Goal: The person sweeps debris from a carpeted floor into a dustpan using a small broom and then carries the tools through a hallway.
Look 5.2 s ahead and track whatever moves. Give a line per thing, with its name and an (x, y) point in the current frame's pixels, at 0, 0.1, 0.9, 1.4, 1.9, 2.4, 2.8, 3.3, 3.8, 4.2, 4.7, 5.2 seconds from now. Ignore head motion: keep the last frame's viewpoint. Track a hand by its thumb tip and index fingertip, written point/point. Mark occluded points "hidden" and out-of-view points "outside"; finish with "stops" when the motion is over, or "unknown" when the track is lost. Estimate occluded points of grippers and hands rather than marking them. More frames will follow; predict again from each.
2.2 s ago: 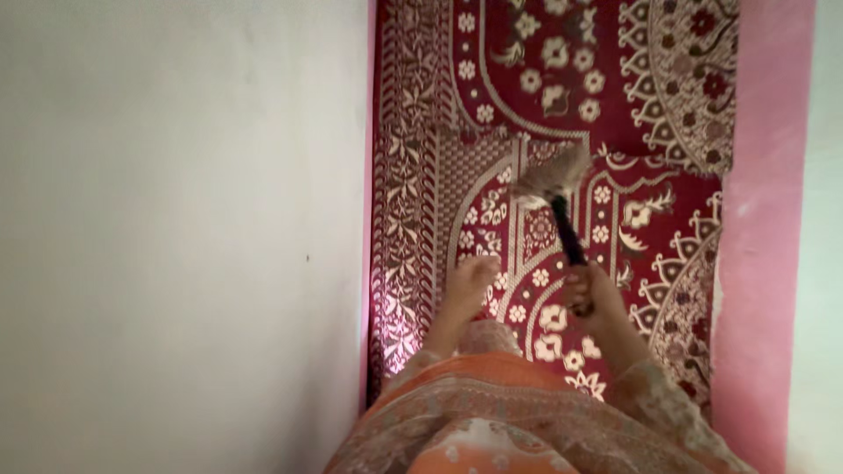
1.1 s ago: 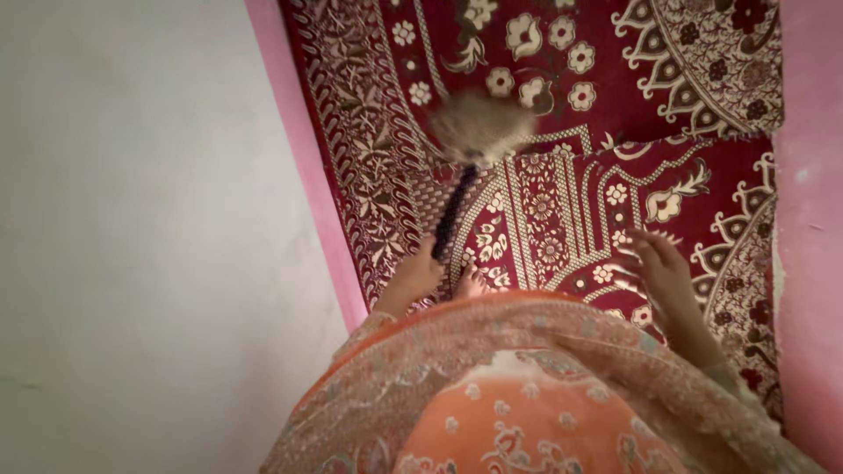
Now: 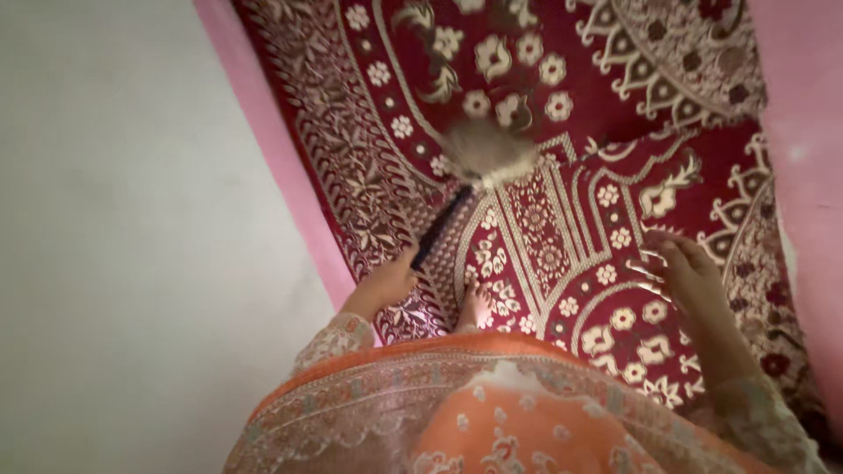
small straw broom with black handle: (466, 191) (483, 208) (313, 24) (514, 138) outside (463, 54) outside (481, 28) (579, 102) outside (601, 192) (455, 34)
left hand: (415, 277)/(414, 240) (409, 282)/(417, 250) (322, 111)/(300, 84) (414, 184)/(437, 158) (310, 32)/outside (372, 118)/(387, 88) (350, 26)/outside (397, 115)/(409, 82) (441, 127)/(471, 99) (442, 60)/(440, 28) (504, 217)/(523, 198) (416, 122)/(408, 102)
right hand: (665, 245)/(650, 237) (676, 226)/(657, 220) (665, 183)/(650, 180) (680, 170)/(662, 166) (702, 156)/(682, 153) (687, 148)/(670, 146) (706, 143)/(690, 142) (684, 197)/(671, 191) (723, 212)/(705, 202) (720, 276)/(703, 265) (742, 286)/(722, 271) (717, 304)/(697, 288)

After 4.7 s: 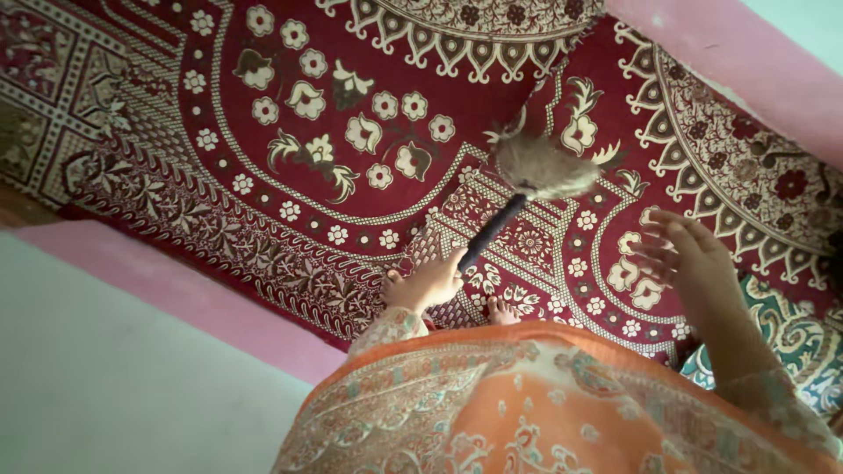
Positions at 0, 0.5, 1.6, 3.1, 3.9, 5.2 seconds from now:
small straw broom with black handle: (518, 201) (314, 181) (351, 124) outside outside outside
left hand: (457, 280)/(462, 248) (336, 265)/(320, 249) (306, 244)/(317, 242) outside/(1, 18) outside outside
right hand: (673, 228)/(651, 218) (667, 252)/(644, 242) (398, 174)/(396, 184) (202, 8)/outside (213, 40)/(213, 44) outside

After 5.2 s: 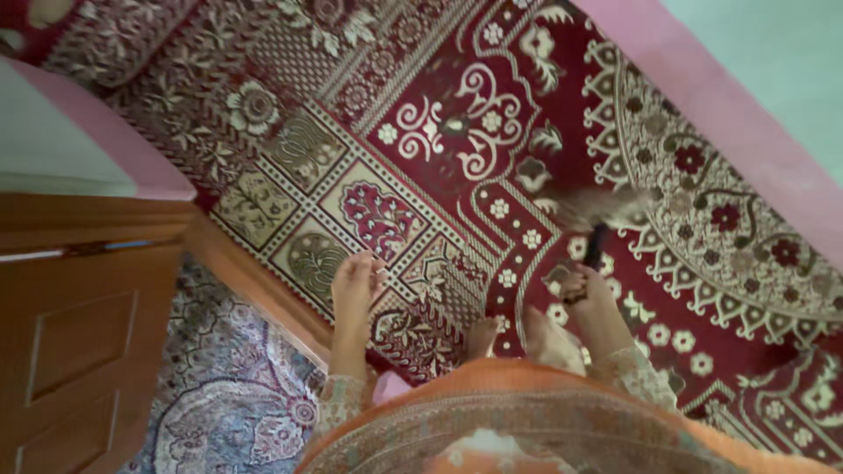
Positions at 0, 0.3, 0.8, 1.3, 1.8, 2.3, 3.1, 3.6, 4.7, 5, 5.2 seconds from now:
small straw broom with black handle: (599, 230) (515, 154) (403, 126) (581, 237) (343, 53) (569, 158) (515, 24) (677, 244) (651, 350) (661, 365) (522, 294)
left hand: (365, 260)/(371, 255) (351, 217)/(358, 217) (304, 145)/(313, 145) (309, 103)/(315, 108) (309, 87)/(318, 90) (347, 71)/(354, 76) (402, 47)/(407, 54) (442, 43)/(448, 50) (509, 183)/(509, 189) (561, 227)/(558, 233) (579, 246)/(575, 251)
right hand: (578, 265)/(584, 274) (498, 236)/(503, 242) (435, 187)/(429, 188) (540, 255)/(541, 262) (360, 133)/(365, 126) (549, 227)/(551, 230) (516, 89)/(501, 89) (646, 277)/(643, 281) (599, 384)/(599, 379) (569, 408)/(590, 410) (478, 381)/(501, 364)

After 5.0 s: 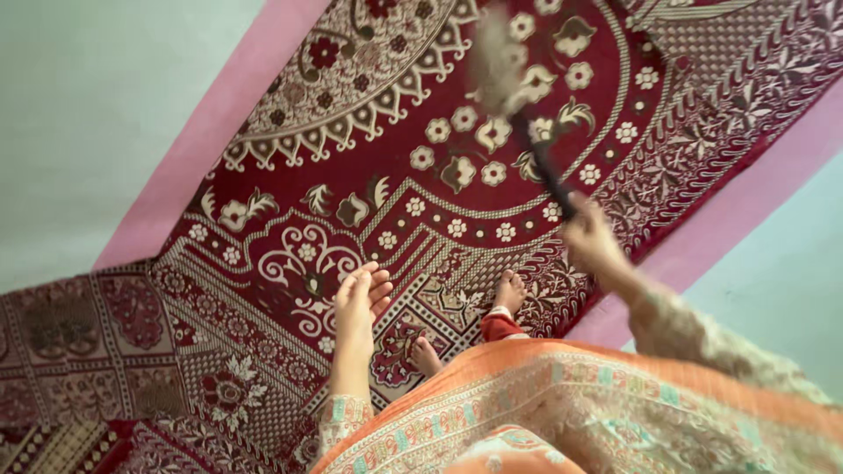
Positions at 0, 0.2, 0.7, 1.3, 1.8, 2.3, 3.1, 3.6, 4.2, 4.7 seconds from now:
small straw broom with black handle: (520, 125) (450, 268) (604, 117) (452, 209) outside (456, 83) outside (451, 61) outside outside
left hand: (363, 275)/(374, 267) (379, 258)/(389, 252) (410, 239)/(421, 235) (429, 160)/(443, 159) (412, 101)/(425, 104) (407, 71)/(419, 74) (394, 57)/(404, 62) (399, 2)/(412, 8) outside outside
right hand: (566, 232)/(573, 199) (539, 319)/(524, 289) (655, 192)/(659, 169) (536, 262)/(525, 240) (651, 73)/(664, 56) (544, 143)/(555, 131) outside (541, 80)/(530, 72) outside (565, 7)/(548, 5)

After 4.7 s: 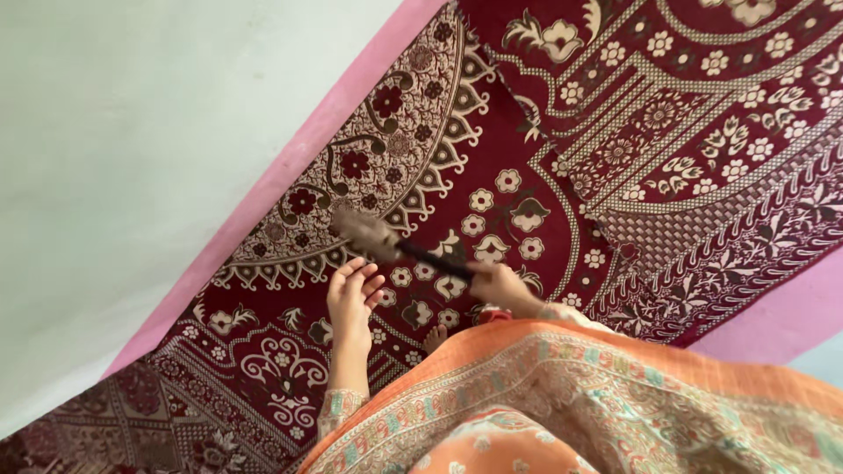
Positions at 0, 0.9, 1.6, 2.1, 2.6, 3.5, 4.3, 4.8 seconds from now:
small straw broom with black handle: (404, 248) (407, 192) (555, 96) (479, 229) (629, 136) (616, 225) (451, 196) (640, 105)
left hand: (357, 272)/(364, 263) (330, 236)/(340, 227) (322, 181)/(333, 177) (353, 162)/(365, 162) (387, 169)/(399, 170) (406, 190)/(415, 189) (385, 187)/(397, 184) (371, 175)/(383, 174)
right hand: (480, 285)/(472, 268) (479, 262)/(476, 232) (576, 173)/(577, 165) (533, 322)/(543, 297) (623, 234)/(641, 214) (652, 317)/(664, 294) (497, 264)/(499, 242) (629, 226)/(653, 204)

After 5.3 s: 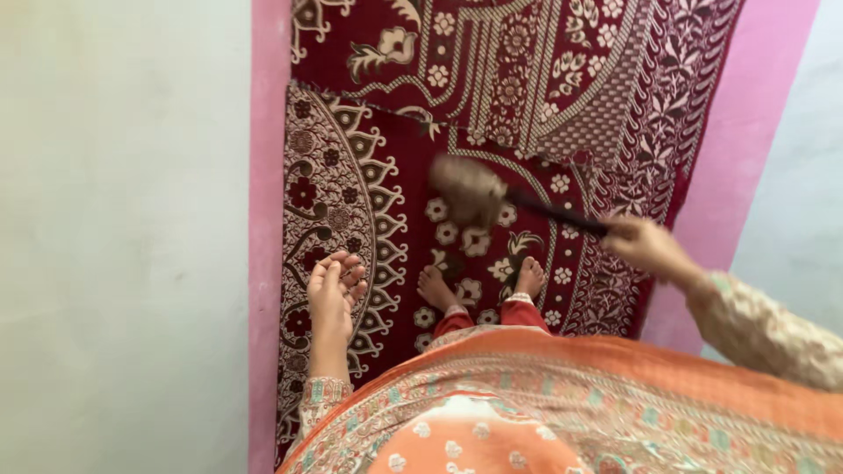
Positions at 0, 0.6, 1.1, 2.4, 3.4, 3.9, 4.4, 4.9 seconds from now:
small straw broom with black handle: (514, 198) (626, 139) (670, 125) (627, 55) (678, 15) outside outside outside
left hand: (336, 264)/(346, 257) (395, 222)/(403, 217) (486, 167)/(494, 167) (584, 76)/(586, 77) outside outside outside outside
right hand: (605, 248)/(598, 222) (702, 241)/(712, 209) (652, 200)/(659, 182) (657, 148)/(651, 134) (699, 115)/(697, 98) (808, 58)/(808, 34) (695, 61)/(693, 42) outside

